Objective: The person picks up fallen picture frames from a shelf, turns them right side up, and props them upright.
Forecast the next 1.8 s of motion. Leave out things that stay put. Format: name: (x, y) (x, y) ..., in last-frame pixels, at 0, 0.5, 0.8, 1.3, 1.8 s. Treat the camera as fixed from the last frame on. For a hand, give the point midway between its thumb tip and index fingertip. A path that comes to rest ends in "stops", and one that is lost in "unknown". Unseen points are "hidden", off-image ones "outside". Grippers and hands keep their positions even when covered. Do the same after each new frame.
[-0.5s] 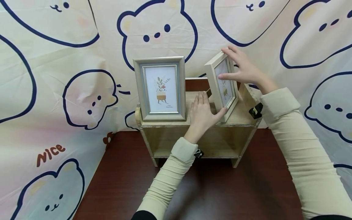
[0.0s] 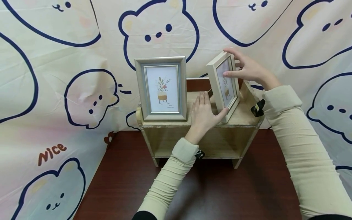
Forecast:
left hand: (213, 99) (211, 99) (209, 99) (205, 98) (204, 98)
right hand: (220, 61) (226, 64) (232, 64) (241, 62) (245, 64)

